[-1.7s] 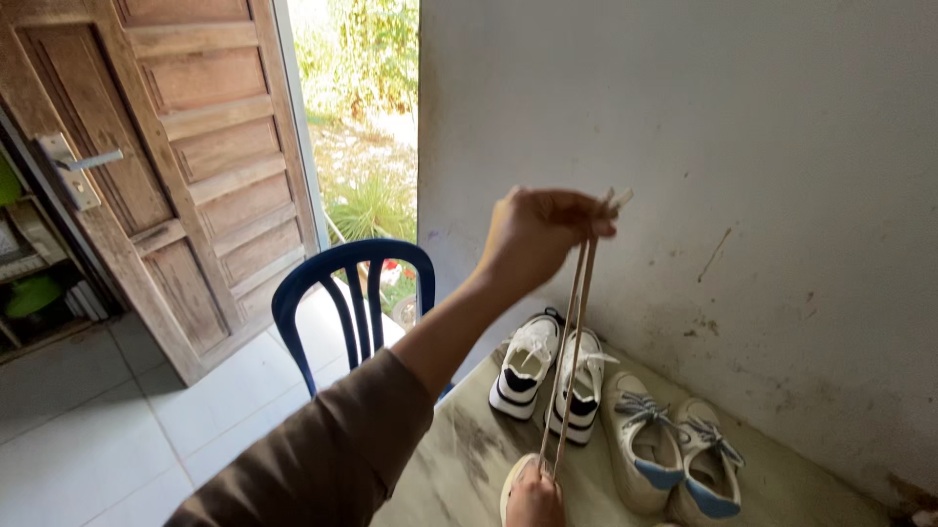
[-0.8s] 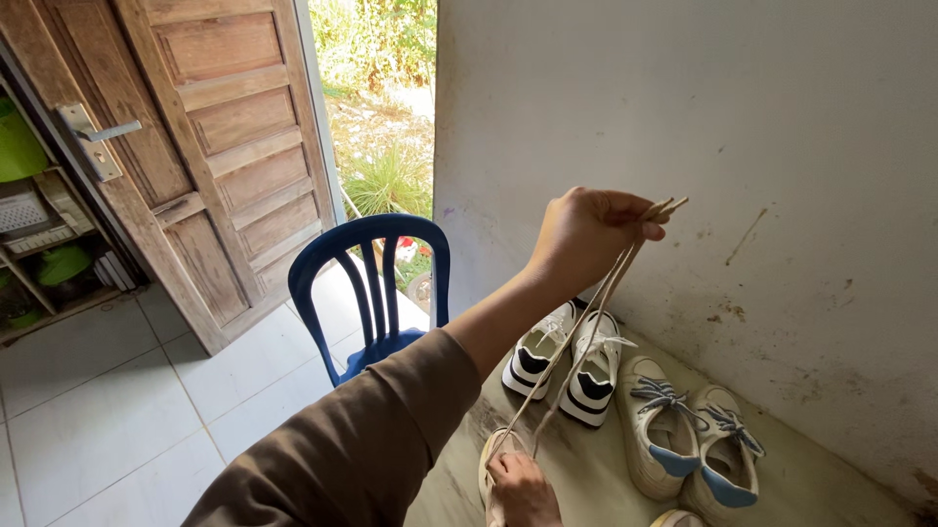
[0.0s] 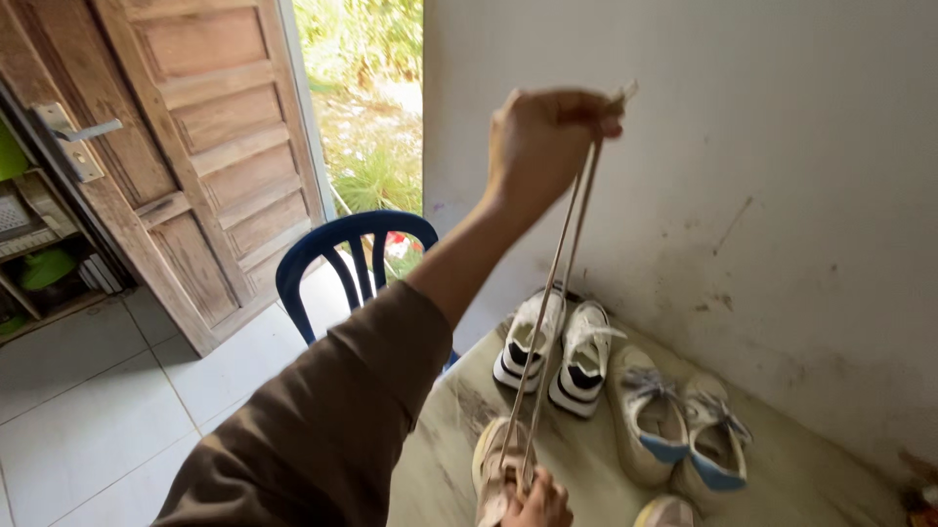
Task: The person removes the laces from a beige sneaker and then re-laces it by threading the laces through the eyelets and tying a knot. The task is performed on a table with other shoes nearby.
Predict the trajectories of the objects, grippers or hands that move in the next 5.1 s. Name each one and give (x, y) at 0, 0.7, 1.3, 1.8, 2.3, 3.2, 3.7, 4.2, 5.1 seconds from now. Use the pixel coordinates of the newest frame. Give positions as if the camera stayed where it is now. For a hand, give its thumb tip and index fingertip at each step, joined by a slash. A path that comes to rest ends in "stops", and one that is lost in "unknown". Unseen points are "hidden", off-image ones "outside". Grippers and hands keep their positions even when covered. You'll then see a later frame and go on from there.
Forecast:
beige sneaker with yellow sole: (504, 483) (532, 522) (532, 522) (531, 506) (514, 513) (515, 511) (511, 503) (517, 503) (515, 512)
beige shoelace: (554, 293) (607, 405) (654, 409) (553, 444) (521, 453) (521, 457) (515, 453) (523, 452) (521, 463)
left hand: (606, 126)/(614, 110) (603, 271)/(605, 258) (659, 420)/(667, 409) (536, 491)/(517, 450) (502, 458)/(505, 465) (518, 472)/(515, 465) (509, 470)/(513, 457) (513, 456)/(505, 443) (492, 462)/(490, 446)
right hand: (514, 477)/(521, 452) (654, 361)/(637, 369) (772, 257)/(749, 269) (637, 398)/(636, 405) (526, 466)/(528, 467) (527, 471)/(531, 470) (524, 467)/(526, 465) (528, 462)/(531, 460) (538, 487)/(553, 501)

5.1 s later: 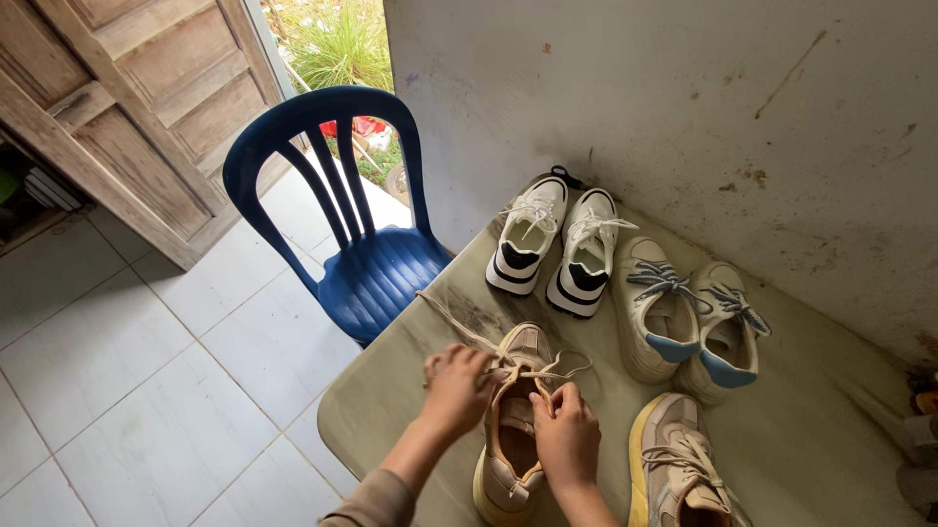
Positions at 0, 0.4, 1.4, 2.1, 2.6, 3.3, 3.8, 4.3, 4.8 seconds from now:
beige sneaker with yellow sole: (514, 422) (516, 422) (518, 426) (521, 425) (520, 415) (497, 370) (501, 368) (509, 369) (493, 355)
beige shoelace: (520, 370) (498, 367) (503, 371) (515, 368) (536, 365) (570, 366) (575, 373) (558, 369) (519, 380)
left hand: (489, 372)/(486, 356) (402, 362)/(395, 368) (417, 364)/(408, 370) (542, 305)/(535, 308) (559, 448)/(541, 392) (572, 352)/(572, 339) (593, 328)/(593, 332) (517, 389)/(519, 359) (504, 382)/(504, 382)
right hand: (538, 395)/(554, 406) (550, 392)/(559, 400) (553, 396)/(564, 402) (553, 360)/(553, 353) (729, 189)/(691, 211) (617, 319)/(601, 336) (601, 346)/(580, 342) (583, 359)/(571, 359) (532, 384)/(521, 376)

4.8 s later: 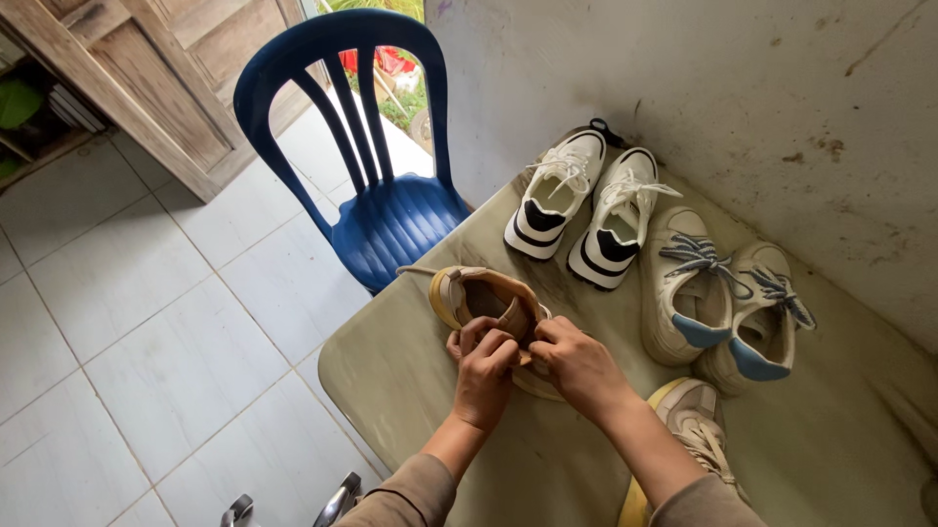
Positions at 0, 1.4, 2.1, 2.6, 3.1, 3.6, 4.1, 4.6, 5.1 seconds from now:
beige sneaker with yellow sole: (506, 328) (499, 331) (496, 331) (493, 324) (496, 327) (493, 330) stops
beige shoelace: (531, 356) (533, 356) (542, 336) (531, 331) (509, 346) (529, 341) (497, 354) (491, 368) (516, 346)
left hand: (514, 356)/(514, 357) (507, 364)/(491, 355) (477, 380)/(463, 372) (507, 358)/(505, 355) (379, 375)/(366, 386) (493, 371)/(487, 373) (437, 388)/(410, 365) (455, 417)/(439, 420) (484, 366)/(470, 309)
right hand: (545, 363)/(534, 352) (539, 358)/(549, 338) (518, 385)/(551, 343) (519, 369)/(540, 334) (520, 368)/(542, 338) (521, 368)/(541, 335) (515, 366)/(544, 329) (523, 370)/(547, 328) (521, 364)/(555, 330)

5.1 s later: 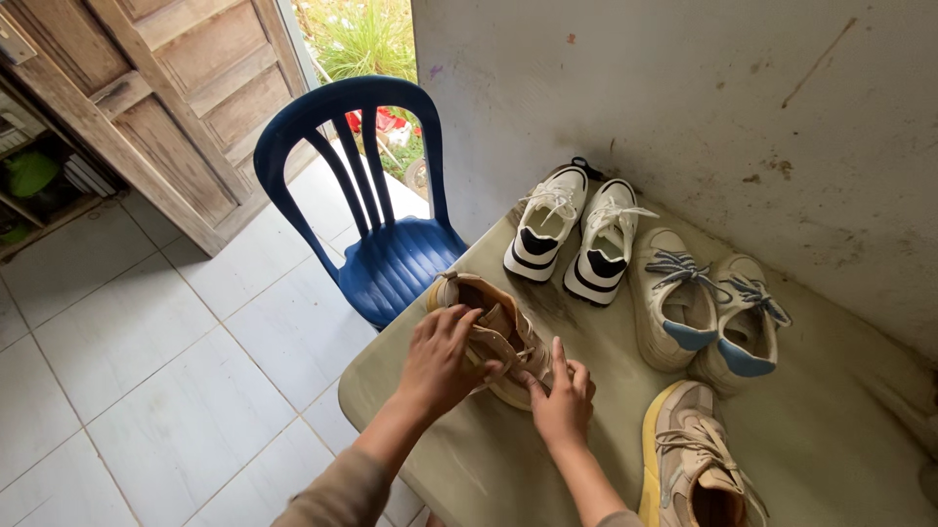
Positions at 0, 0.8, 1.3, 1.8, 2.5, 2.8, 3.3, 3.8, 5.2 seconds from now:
beige sneaker with yellow sole: (494, 338) (507, 363) (506, 356) (514, 364) (505, 368) (499, 369) (499, 367) (514, 362) (507, 361)
beige shoelace: (522, 359) (539, 346) (588, 317) (560, 354) (530, 393) (524, 396) (525, 389) (547, 375) (525, 380)
left hand: (494, 372)/(478, 322) (523, 340)/(504, 324) (520, 336)/(515, 319) (512, 376)/(519, 367) (507, 393)/(500, 388) (496, 389)/(494, 381) (521, 393)/(514, 384) (523, 378)/(520, 373) (458, 386)/(455, 387)
right hand: (527, 375)/(556, 341) (552, 313)/(547, 320) (886, 199)/(854, 219) unknown

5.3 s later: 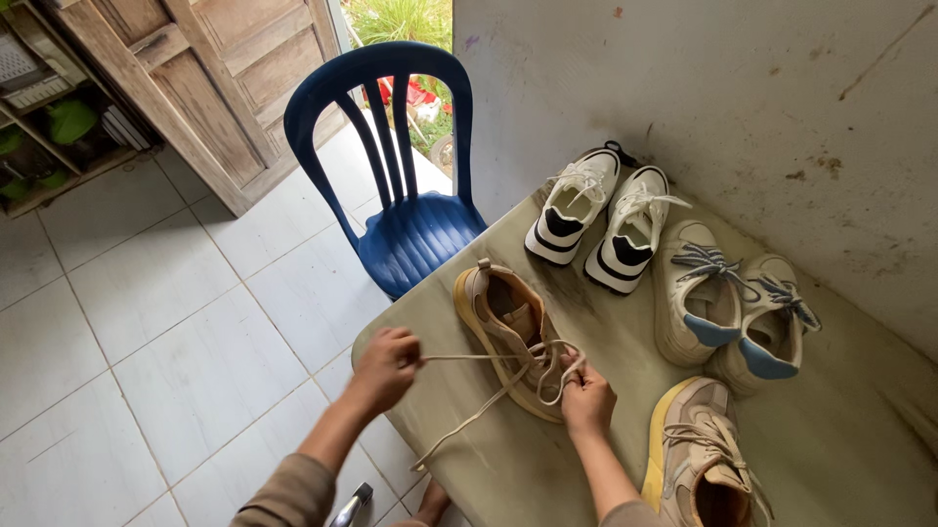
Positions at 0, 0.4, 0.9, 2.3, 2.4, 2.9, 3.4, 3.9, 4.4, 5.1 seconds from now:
beige shoelace: (531, 359) (543, 365) (514, 361) (525, 363) (525, 364) (526, 364) (507, 365) (512, 364) (515, 367) (527, 356)
left hand: (427, 362)/(421, 366) (522, 369)/(510, 354) (411, 381)/(400, 376) (520, 353)/(516, 363) (516, 356)/(512, 356) (507, 361)/(502, 355) (493, 357)/(488, 349) (503, 360)/(496, 354) (500, 349)/(493, 327) (516, 307)/(504, 298)
right hand: (567, 366)/(569, 349) (569, 372)/(567, 347) (563, 358)/(567, 346) (538, 352)/(532, 342) (536, 353)/(533, 346) (540, 353)/(554, 348) (521, 365)/(518, 349) (518, 355)/(516, 357) (549, 356)/(546, 344) (548, 369)/(561, 372)

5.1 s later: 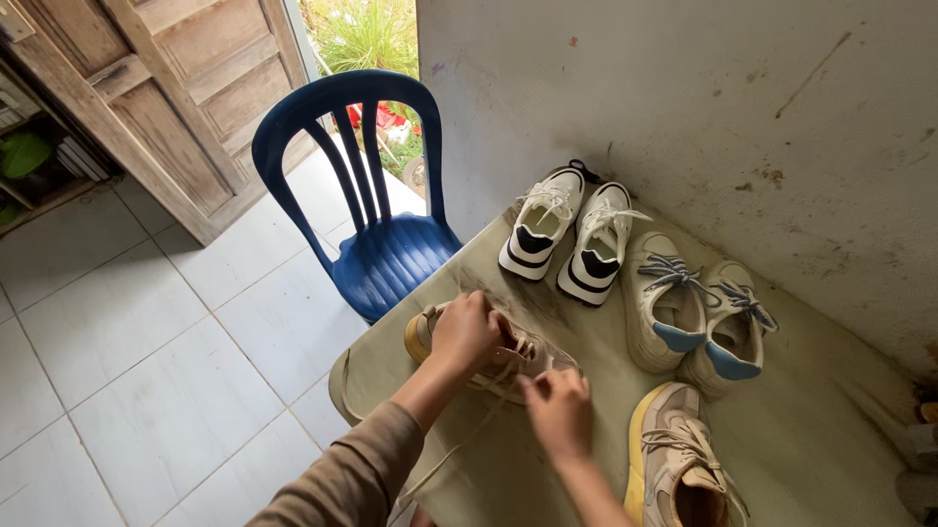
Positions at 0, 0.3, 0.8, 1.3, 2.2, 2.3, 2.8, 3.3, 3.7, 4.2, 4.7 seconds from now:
beige sneaker with yellow sole: (491, 351) (486, 350) (498, 350) (499, 352) (491, 360) (490, 359) (492, 367) (500, 374) (504, 372) (519, 373) (521, 379)
beige shoelace: (511, 365) (530, 382) (596, 322) (620, 357) (518, 332) (518, 331) (512, 328) (518, 330) (519, 343) stops
left hand: (499, 317)/(487, 309) (522, 345)/(519, 311) (559, 322)/(560, 320) (512, 330)/(532, 308) (523, 315)/(504, 320) (522, 313)/(503, 319) (517, 313)/(503, 328) (513, 325)/(512, 330) (517, 320)/(507, 332) (504, 324)/(498, 329) (445, 326)/(454, 320)
right hand: (533, 377)/(546, 380) (550, 352)/(546, 364) (855, 370)/(830, 367) (922, 372)/(903, 348) (527, 333)/(525, 339) (526, 332)/(526, 339) (512, 332)/(517, 334) (520, 334)/(524, 337) (515, 358)/(535, 356) (541, 354)/(558, 354) (550, 363)/(555, 366)

